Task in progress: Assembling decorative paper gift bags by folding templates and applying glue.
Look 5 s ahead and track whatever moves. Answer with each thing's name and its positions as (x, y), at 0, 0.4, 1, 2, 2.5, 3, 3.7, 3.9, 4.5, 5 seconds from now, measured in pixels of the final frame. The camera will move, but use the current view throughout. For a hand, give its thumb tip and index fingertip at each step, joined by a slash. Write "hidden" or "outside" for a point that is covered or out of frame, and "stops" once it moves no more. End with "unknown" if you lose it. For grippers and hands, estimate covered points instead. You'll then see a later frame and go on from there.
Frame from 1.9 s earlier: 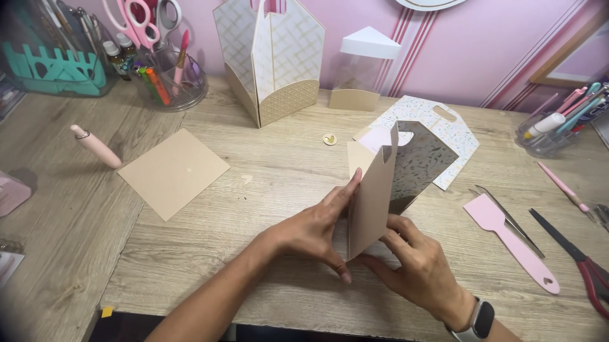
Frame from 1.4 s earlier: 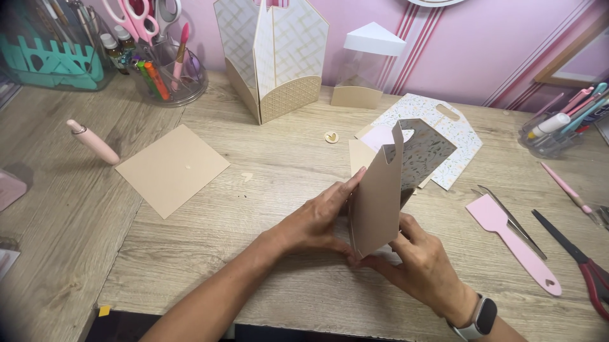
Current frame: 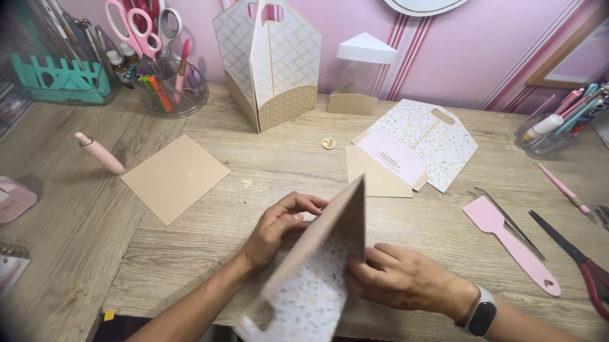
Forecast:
floral paper gift bag with pink MAMÁ panel: (319, 261) (323, 266) (341, 273) (335, 262) (333, 259) (327, 249) (330, 227) (329, 226) (331, 223) (332, 222)
left hand: (301, 218)/(317, 216) (303, 219)/(312, 202) (310, 220)/(310, 205) (311, 206)/(312, 193) (270, 218)/(262, 207) (344, 282)/(352, 262) (327, 253)/(362, 245) (346, 254)/(359, 255) (353, 248)/(371, 245) (367, 243)/(366, 244)
right hand: (354, 285)/(351, 266) (383, 298)/(351, 306) (388, 253)/(377, 237) (357, 275)/(359, 210) (351, 273)/(359, 214) (374, 246)/(362, 222) (391, 243)/(371, 239) (390, 248)/(369, 243) (395, 248)/(371, 241) (392, 237)/(375, 229)

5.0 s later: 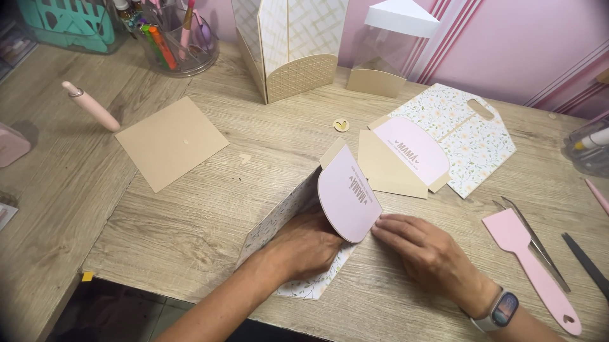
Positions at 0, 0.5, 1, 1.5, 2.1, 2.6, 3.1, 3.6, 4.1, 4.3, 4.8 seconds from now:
left hand: (361, 244)/(361, 243) (348, 236)/(368, 231) (345, 233)/(362, 224) (343, 234)/(344, 250) (328, 239)/(343, 249) (347, 235)/(356, 236) (358, 245)/(343, 258) (336, 238)/(340, 252) (333, 238)/(346, 249) (328, 240)/(346, 250) (325, 240)/(347, 247)
right hand: (391, 241)/(374, 230) (394, 232)/(374, 223) (390, 231)/(375, 219) (378, 241)/(371, 220) (364, 249)/(375, 224) (366, 246)/(374, 224) (366, 243)/(379, 215) (361, 243)/(379, 216) (364, 243)/(376, 227) (369, 246)/(376, 226) (369, 248)/(373, 232)

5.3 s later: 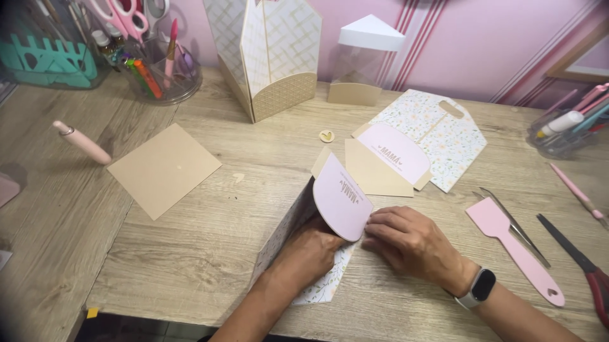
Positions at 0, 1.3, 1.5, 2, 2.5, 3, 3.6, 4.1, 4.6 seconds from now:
floral paper gift bag with pink MAMÁ panel: (321, 215) (325, 231) (328, 234) (336, 239) (333, 240) (329, 244) (316, 242) (298, 241) (316, 202)
left hand: (323, 251)/(355, 245) (297, 226)/(301, 187) (301, 206)/(302, 184) (324, 194)/(317, 175) (320, 194)/(319, 190) (316, 194)/(320, 162) (284, 232)/(265, 188) (234, 245)/(193, 207) (340, 300)/(288, 230)
right hand: (362, 245)/(365, 229) (322, 176)/(312, 149) (324, 177)/(319, 149) (337, 181)/(331, 169) (337, 178)/(335, 176) (336, 180)/(335, 177) (336, 182)/(329, 180) (329, 186)/(327, 182) (362, 215)/(356, 216)

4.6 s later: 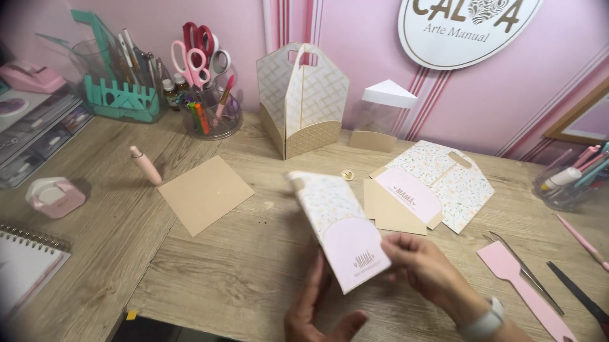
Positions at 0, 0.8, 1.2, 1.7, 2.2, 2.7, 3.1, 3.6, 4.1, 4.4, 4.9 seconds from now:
floral paper gift bag with pink MAMÁ panel: (341, 233) (374, 265) (377, 265) (381, 258) stops
left hand: (369, 313)/(322, 250) (358, 322)/(308, 229) (336, 316)/(319, 215) (343, 303)/(326, 210) (340, 301)/(331, 209) stops
right hand: (383, 247)/(377, 249) (363, 307)/(356, 329) (396, 306)/(386, 293) outside/(353, 298) (372, 319)/(344, 295) (384, 314)/(356, 292) (403, 313)/(359, 299) (367, 312)/(340, 289) (390, 318)/(361, 298) (377, 318)/(348, 291) (377, 315)/(349, 288)

